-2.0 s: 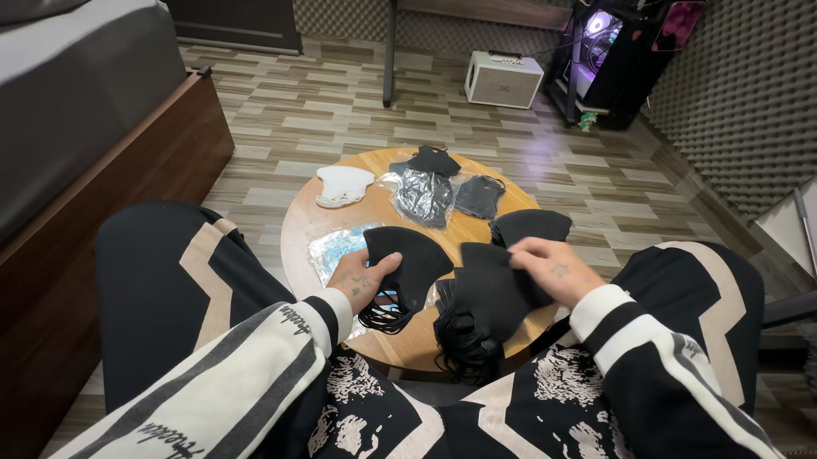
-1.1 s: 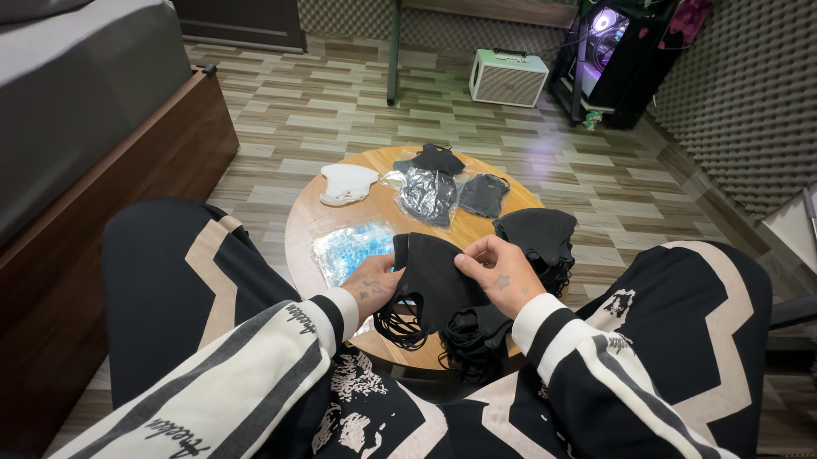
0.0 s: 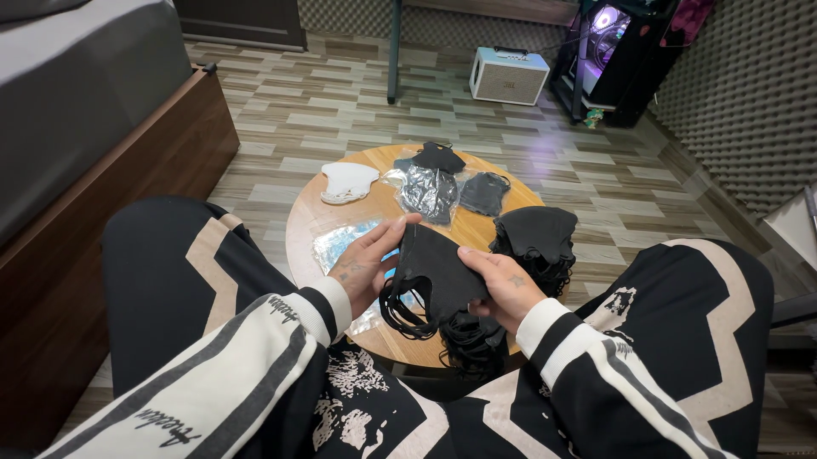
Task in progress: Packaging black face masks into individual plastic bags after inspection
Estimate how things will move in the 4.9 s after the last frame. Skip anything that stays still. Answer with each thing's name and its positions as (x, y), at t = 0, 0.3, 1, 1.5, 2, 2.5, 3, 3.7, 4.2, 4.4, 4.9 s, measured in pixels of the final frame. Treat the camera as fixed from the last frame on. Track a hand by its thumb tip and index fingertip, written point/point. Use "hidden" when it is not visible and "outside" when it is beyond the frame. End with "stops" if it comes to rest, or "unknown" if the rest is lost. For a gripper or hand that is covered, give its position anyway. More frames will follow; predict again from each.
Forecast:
stack of black face masks: (435, 272) (437, 275) (435, 275) (428, 274) (422, 268) (422, 269) (422, 268) (413, 263) (408, 282) (411, 280) (427, 275)
black face mask: hidden hidden hidden (482, 301) (482, 301) (482, 301) (483, 300) (510, 273) (421, 271) (422, 271) (430, 273)
left hand: (406, 218)/(419, 217) (409, 224)/(423, 224) (411, 222)/(427, 235) (422, 259)/(417, 268) (416, 254)/(411, 264) (414, 257)/(408, 264) (413, 257)/(409, 264) (401, 247)/(396, 256) (414, 253)/(407, 260) (416, 250)/(411, 260) (423, 248)/(418, 259)
right hand: (458, 253)/(447, 266) (456, 251)/(444, 266) (452, 247)/(445, 262) (481, 251)/(475, 267) (488, 319)/(506, 291) (490, 318)/(516, 289) (509, 291)/(515, 291) (537, 256)/(536, 251) (455, 259)/(460, 257) (457, 257)/(462, 256) (457, 253)/(468, 248)

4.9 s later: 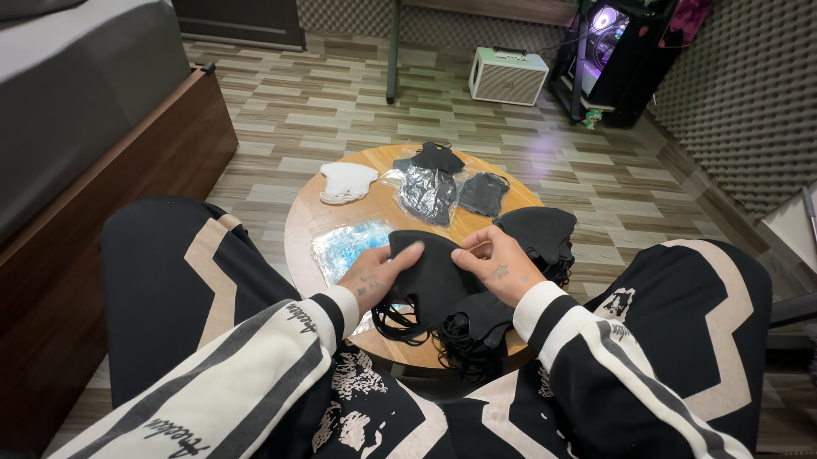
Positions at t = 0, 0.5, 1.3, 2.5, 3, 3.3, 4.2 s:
stack of black face masks: (428, 274) (433, 266) (436, 278) (465, 283) (464, 282) (463, 276) (439, 299)
clear plastic bag: hidden hidden hidden (376, 271) (377, 269) (380, 251) (390, 262)
left hand: (423, 247)/(418, 259) (389, 209)/(408, 211) (429, 259)/(427, 257) (370, 278)/(355, 284) (379, 262)/(359, 253) (391, 241)/(378, 232) (389, 234)/(389, 235)
right hand: (457, 252)/(468, 247) (451, 242)/(445, 258) (448, 248)/(447, 262) (471, 271)/(489, 280) (473, 271)/(493, 284) (473, 268)/(474, 284) (447, 295)/(447, 292)

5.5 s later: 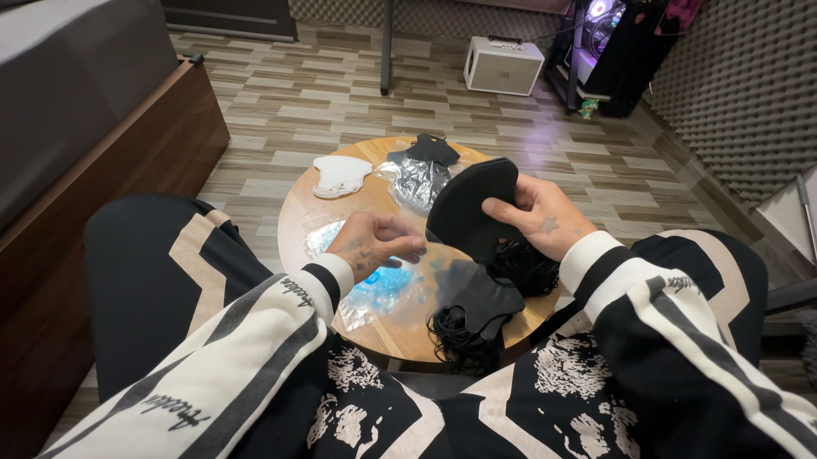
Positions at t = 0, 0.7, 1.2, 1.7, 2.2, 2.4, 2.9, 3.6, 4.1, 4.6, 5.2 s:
stack of black face masks: (472, 209) (445, 240) (437, 281) (448, 242) (430, 236) (424, 247) (428, 238) (421, 223) (414, 218) (419, 209) (453, 188)
clear plastic bag: (402, 261) (425, 256) (433, 276) (446, 239) (442, 232) (441, 247) (441, 240) (430, 220) (424, 215) (429, 203) (448, 183)
left hand: (428, 246)/(422, 241) (432, 240)/(429, 226) (452, 252)/(452, 220) (416, 192)/(377, 168) (442, 235)/(429, 230) (449, 240)/(432, 238) (443, 232)/(425, 231) (430, 205)/(412, 212) (422, 199)/(407, 207) (416, 191)/(399, 198) (432, 203)/(426, 211)
right hand: (478, 202)/(480, 196) (459, 243)/(463, 239) (454, 267)/(453, 266) (464, 248)/(463, 250) (448, 227)/(447, 236) (428, 238)/(428, 244) (445, 226)/(449, 234) (470, 223)/(471, 217) (487, 204)/(495, 194) (500, 198)/(500, 192) (482, 215)/(490, 219)

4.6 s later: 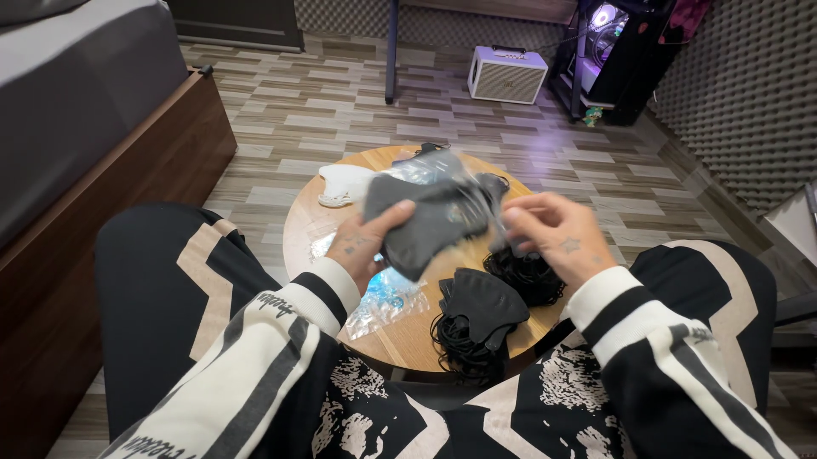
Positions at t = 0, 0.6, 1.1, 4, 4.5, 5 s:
stack of black face masks: (423, 222) (457, 200) (478, 219) hidden hidden hidden
clear plastic bag: (433, 215) (452, 195) (476, 212) hidden hidden hidden
left hand: (420, 204)/(403, 210) (436, 215)/(430, 223) (434, 212)/(419, 214) (357, 222)/(360, 223) (360, 225)/(363, 226) (349, 213)/(334, 258)
right hand: (504, 211)/(504, 204) (486, 227)/(494, 231) (502, 219)/(503, 215) unknown

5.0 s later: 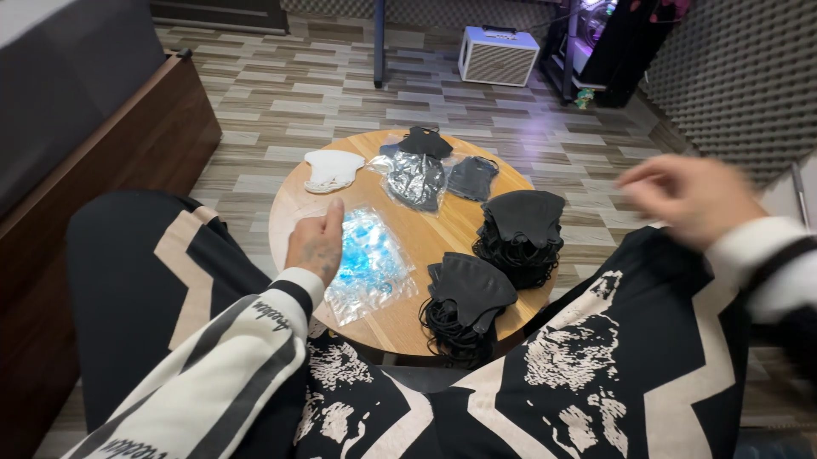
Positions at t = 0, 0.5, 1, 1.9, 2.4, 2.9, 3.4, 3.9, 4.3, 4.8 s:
black face mask: (476, 286) (476, 286) (476, 286) (479, 270) (425, 286) (410, 282) (411, 284) (397, 271) (395, 279) (412, 289)
black face mask: hidden hidden hidden hidden hidden (471, 282) (471, 282) (481, 274) (417, 286) (422, 286)
left hand: (337, 201)/(324, 247) (355, 213)/(349, 259) (359, 219)/(348, 262) (400, 238)/(388, 253) (428, 267)/(427, 283) (403, 262)/(403, 271) (404, 262)/(404, 268) (389, 248)/(381, 256) (406, 257)/(399, 268) (402, 227)/(398, 257)
right hand: (632, 191)/(627, 189) (496, 267)/(505, 244) (476, 300)/(490, 269) (505, 247)/(498, 243) (445, 262)/(433, 257) (477, 295)/(488, 272) (483, 291)/(497, 271) (498, 252)/(496, 244) (431, 260)/(429, 252) (443, 264)/(447, 259)

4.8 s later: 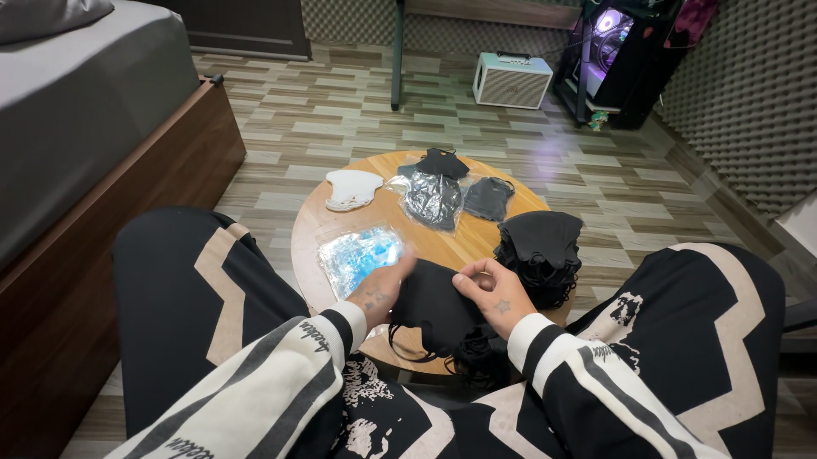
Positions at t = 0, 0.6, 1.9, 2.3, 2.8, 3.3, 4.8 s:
black face mask: (425, 302) (443, 306) (428, 287) (417, 281) (418, 284) (419, 283) (421, 293)
black face mask: hidden hidden hidden (482, 297) (482, 297) (490, 296) (434, 286)
left hand: (415, 243)/(411, 272) (417, 252)/(425, 257) (429, 269)/(425, 282) (412, 264)/(406, 273) (413, 266)/(410, 274) (415, 267)/(410, 275) (440, 262)/(438, 284)
right hand: (455, 280)/(460, 275) (459, 277)/(451, 281) (456, 253)/(449, 256) (488, 307)/(500, 284) (492, 321)/(513, 286) (490, 312)/(520, 281) (450, 269)/(457, 268)

